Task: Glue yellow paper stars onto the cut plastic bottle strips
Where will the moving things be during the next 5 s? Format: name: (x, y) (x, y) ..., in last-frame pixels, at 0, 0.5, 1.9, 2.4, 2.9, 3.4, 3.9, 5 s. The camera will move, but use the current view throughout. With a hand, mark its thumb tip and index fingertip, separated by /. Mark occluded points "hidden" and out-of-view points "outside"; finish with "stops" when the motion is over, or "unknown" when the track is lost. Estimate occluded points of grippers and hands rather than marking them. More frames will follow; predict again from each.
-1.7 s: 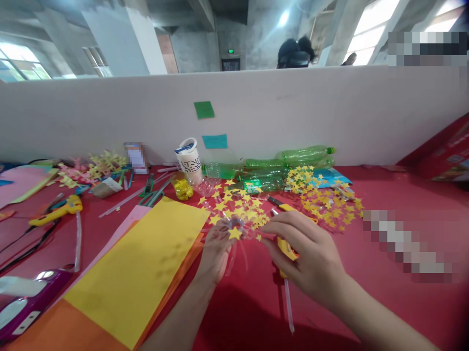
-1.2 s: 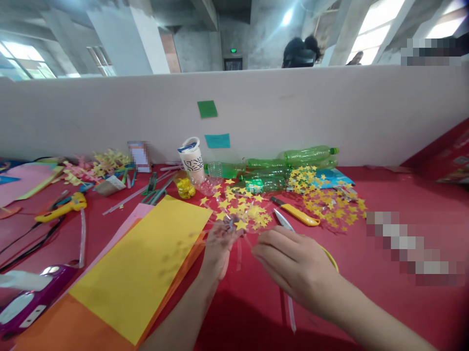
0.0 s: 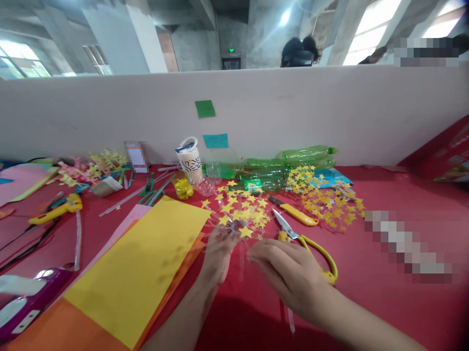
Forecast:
right hand: (263, 259)/(247, 262) (260, 259)/(247, 246) (259, 257)/(248, 241) (263, 247)/(260, 257) (258, 251)/(250, 243) (259, 250)/(249, 246) (260, 249)/(250, 251) (257, 264)/(242, 262)

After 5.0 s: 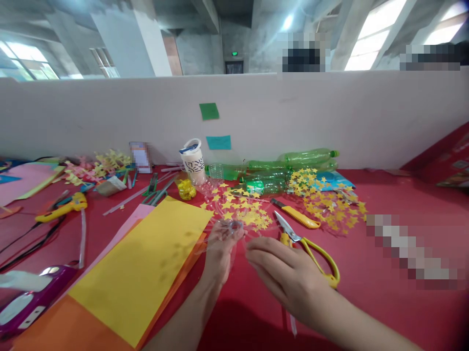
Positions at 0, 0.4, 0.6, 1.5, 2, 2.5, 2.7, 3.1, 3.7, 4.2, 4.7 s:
right hand: (260, 264)/(246, 262) (257, 263)/(245, 259) (260, 261)/(247, 254) (263, 264)/(245, 256) (269, 266)/(250, 250) (259, 256)/(251, 259) (262, 253)/(252, 256) (262, 253)/(253, 253) (272, 255)/(262, 241) (265, 257)/(253, 247) (258, 255)/(249, 244)

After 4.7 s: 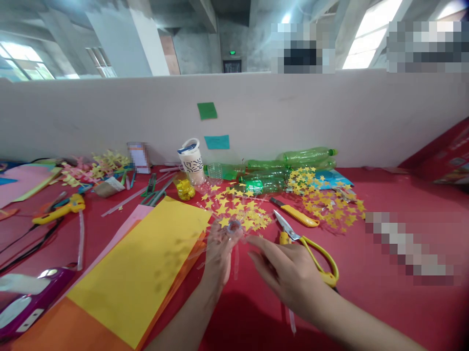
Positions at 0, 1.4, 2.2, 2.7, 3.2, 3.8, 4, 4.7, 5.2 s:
right hand: (257, 255)/(248, 243) (255, 269)/(243, 272) (262, 258)/(244, 254) (258, 267)/(241, 262) (262, 269)/(244, 251) (261, 257)/(251, 261) (265, 256)/(253, 255) (258, 256)/(248, 244) (254, 258)/(250, 264)

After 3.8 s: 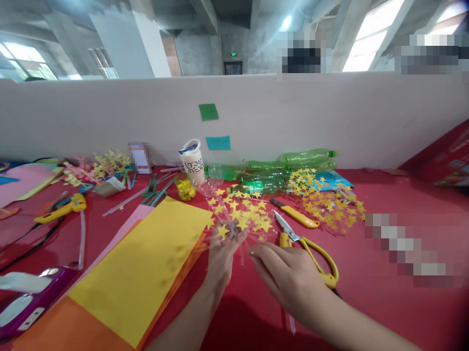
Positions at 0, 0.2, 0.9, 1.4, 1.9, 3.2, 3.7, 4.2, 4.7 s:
right hand: (261, 257)/(251, 261) (265, 256)/(253, 255) (258, 256)/(248, 244) (255, 258)/(251, 264) (257, 253)/(246, 239) (253, 263)/(241, 246) (254, 267)/(245, 264) (254, 264)/(244, 259) (259, 264)/(244, 251)

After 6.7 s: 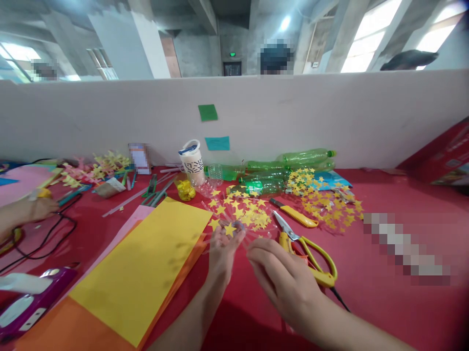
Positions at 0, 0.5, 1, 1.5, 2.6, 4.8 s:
right hand: (261, 265)/(244, 259) (272, 254)/(263, 246) (260, 256)/(252, 249) (255, 273)/(244, 269) (260, 258)/(246, 259) (261, 255)/(243, 242)

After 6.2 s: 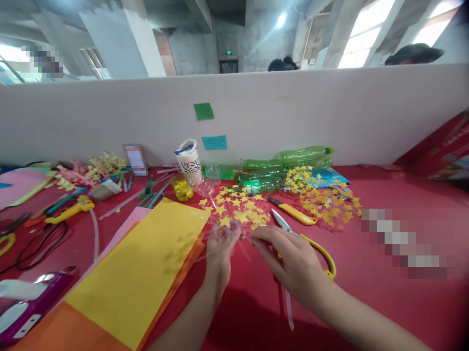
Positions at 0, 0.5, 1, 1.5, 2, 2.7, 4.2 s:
right hand: (260, 246)/(249, 240) (262, 248)/(250, 247) (263, 248)/(247, 244) (276, 237)/(265, 229) (264, 244)/(255, 242) (264, 244)/(251, 231) (258, 255)/(245, 247)

